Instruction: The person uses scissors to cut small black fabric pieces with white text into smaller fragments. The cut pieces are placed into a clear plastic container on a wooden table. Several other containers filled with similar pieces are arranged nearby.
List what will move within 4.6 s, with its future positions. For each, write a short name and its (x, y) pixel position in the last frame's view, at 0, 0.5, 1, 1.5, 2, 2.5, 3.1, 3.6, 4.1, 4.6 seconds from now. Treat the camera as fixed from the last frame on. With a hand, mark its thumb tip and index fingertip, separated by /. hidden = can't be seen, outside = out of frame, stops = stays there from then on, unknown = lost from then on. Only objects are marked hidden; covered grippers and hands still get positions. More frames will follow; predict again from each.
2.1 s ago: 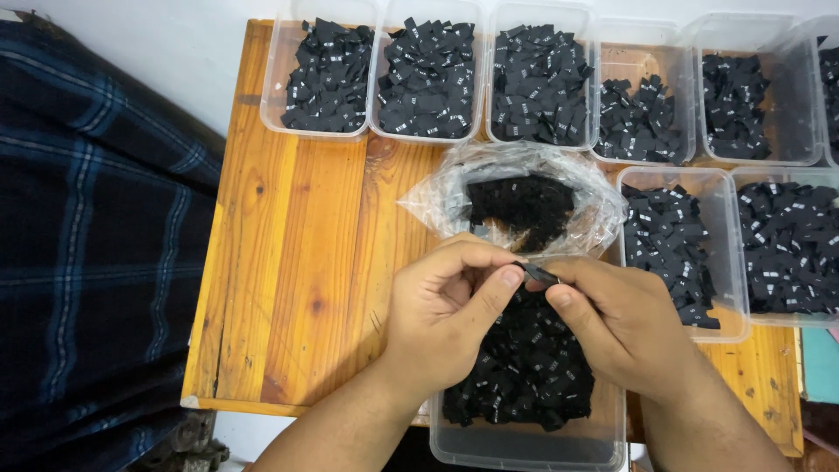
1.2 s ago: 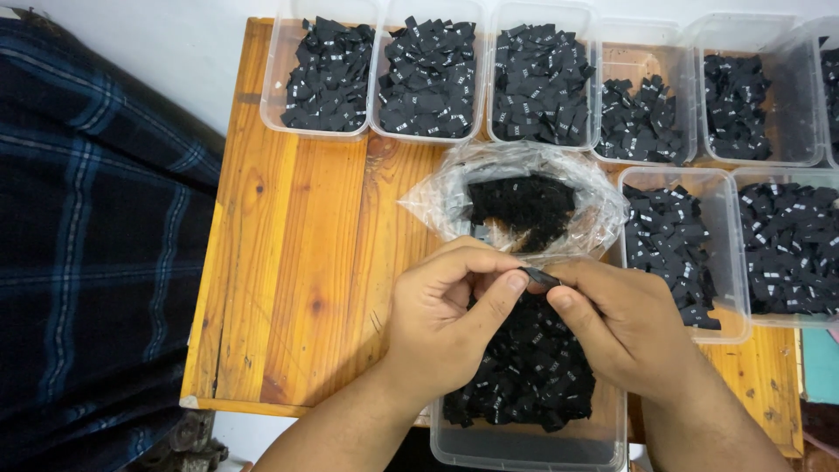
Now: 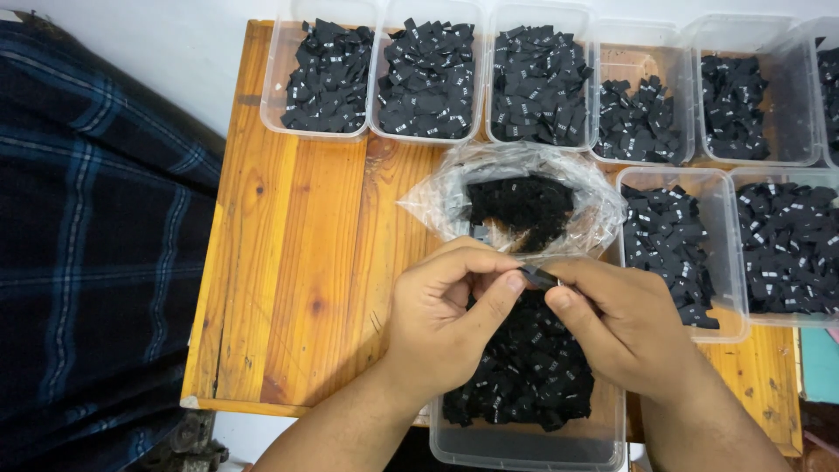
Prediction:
left hand: (519, 276)/(523, 273) (520, 275)/(526, 274) (520, 276)/(525, 272) (518, 279)/(516, 256) stops
right hand: (557, 291)/(532, 287) (555, 290)/(529, 279) (559, 291)/(535, 280) (559, 293)/(545, 263) (555, 295)/(540, 268) (552, 294)/(539, 266) (551, 293)/(536, 268) (550, 292)/(537, 269) (562, 286)/(544, 256) (561, 287)/(550, 256)

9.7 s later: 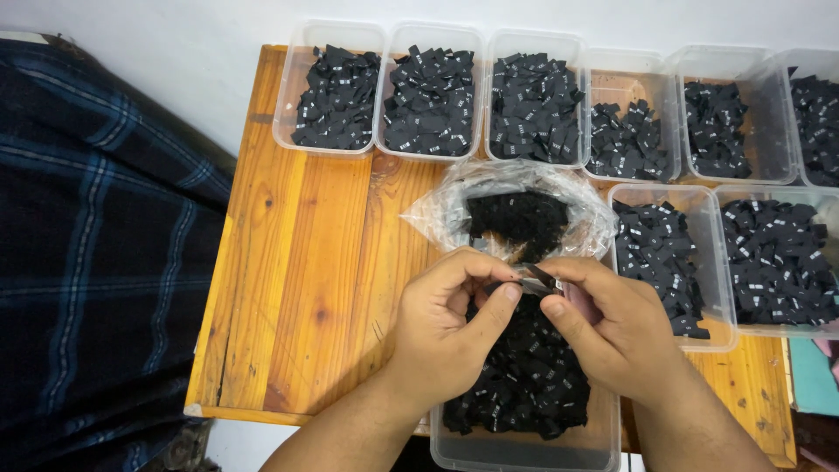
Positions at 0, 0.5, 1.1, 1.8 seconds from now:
pink thread snips with black blades: (558, 287) (559, 287) (571, 277) (599, 294)
small black fabric label with white text: (513, 282) (513, 282) (513, 270) (541, 294)
left hand: (516, 287)/(516, 281) (516, 287)/(517, 281) (505, 279)/(513, 265) (532, 301)/(537, 261)
right hand: (551, 303)/(543, 270) (551, 302)/(539, 270) (572, 287)/(552, 261) (557, 293)/(553, 290)

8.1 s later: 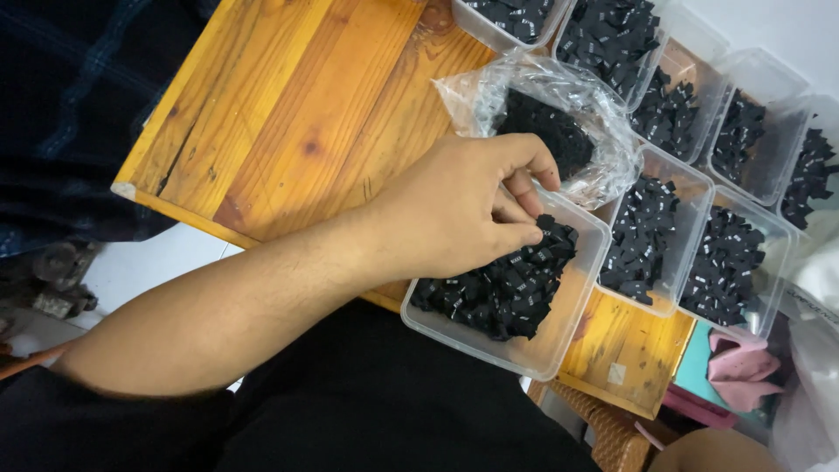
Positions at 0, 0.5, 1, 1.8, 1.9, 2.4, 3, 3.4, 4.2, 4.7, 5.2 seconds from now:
pink thread snips with black blades: hidden hidden hidden (798, 157) (768, 161) (744, 167) (764, 191) (812, 171) (802, 196) (730, 165) (733, 189)
small black fabric label with white text: hidden hidden hidden (769, 92) (754, 100) (686, 137) (693, 160) (759, 139) (738, 144) (791, 86) (815, 98)
left hand: (543, 236)/(552, 199) (555, 242)/(566, 207) (660, 159)/(669, 163) (752, 92)/(769, 83) (742, 95)/(754, 92) (699, 142)/(750, 100) (737, 122)/(745, 102) (776, 112)/outside (785, 114)/(816, 106) (784, 82)/(789, 89) (813, 89)/(819, 102)

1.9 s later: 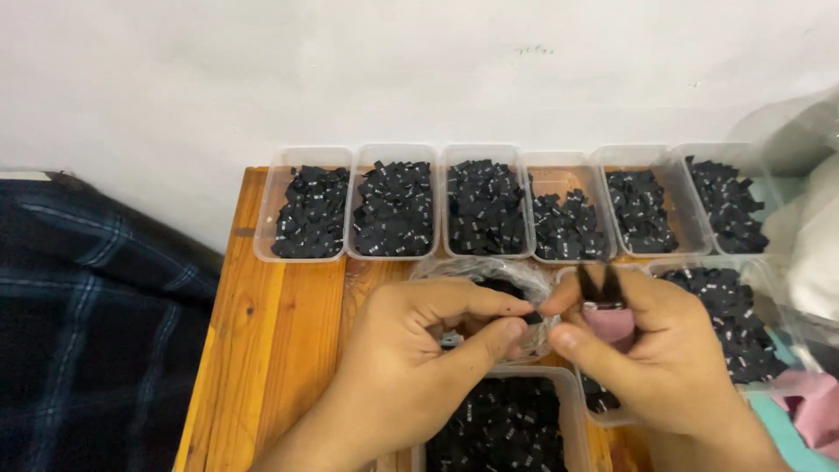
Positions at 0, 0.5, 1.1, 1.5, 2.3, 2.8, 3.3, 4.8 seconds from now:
pink thread snips with black blades: (606, 309) (599, 312) (621, 333) (628, 321) (644, 333) (577, 330) (589, 352) (595, 374)
small black fabric label with white text: (532, 317) (528, 329) (540, 349) (558, 338) (554, 337) (526, 331) (528, 357) (531, 383)
left hand: (520, 321)/(531, 308) (519, 358)/(535, 311) (533, 334)/(531, 315) (534, 343)/(539, 305) (539, 344)/(558, 326) (518, 332)/(528, 331) (521, 355)/(535, 354) (525, 387)/(534, 399)
right hand: (557, 327)/(554, 309) (553, 324)/(559, 329) (557, 323)/(553, 317) (587, 339)/(566, 322) (577, 328)/(577, 328) (586, 338)/(534, 308) (576, 374)/(561, 321) (571, 393)/(567, 343)

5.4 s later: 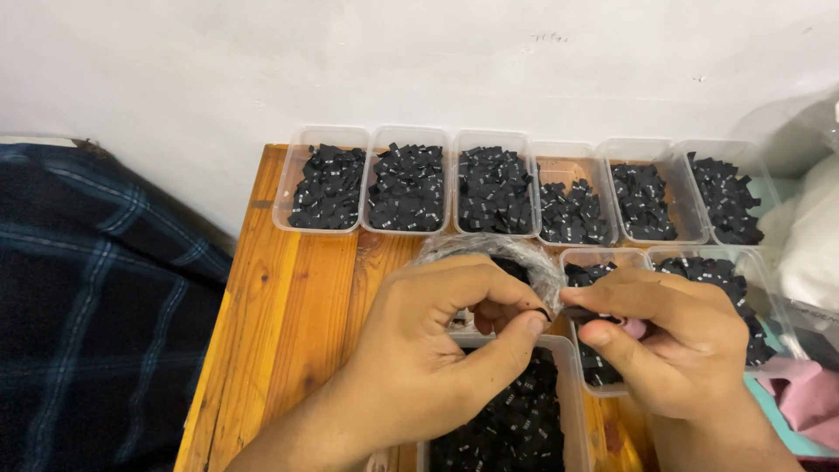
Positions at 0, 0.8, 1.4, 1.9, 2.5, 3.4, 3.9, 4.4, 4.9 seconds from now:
pink thread snips with black blades: (616, 321) (593, 322) (591, 325) (622, 320) (594, 323) (592, 326) (590, 329) (591, 331) (610, 311)
right hand: (583, 332)/(582, 293) (575, 341)/(569, 294) (568, 338)/(567, 298) (589, 330)/(583, 289) (572, 337)/(567, 297) (569, 339)/(564, 297) (565, 341)/(561, 301) (561, 341)/(561, 305) (587, 325)/(571, 284)

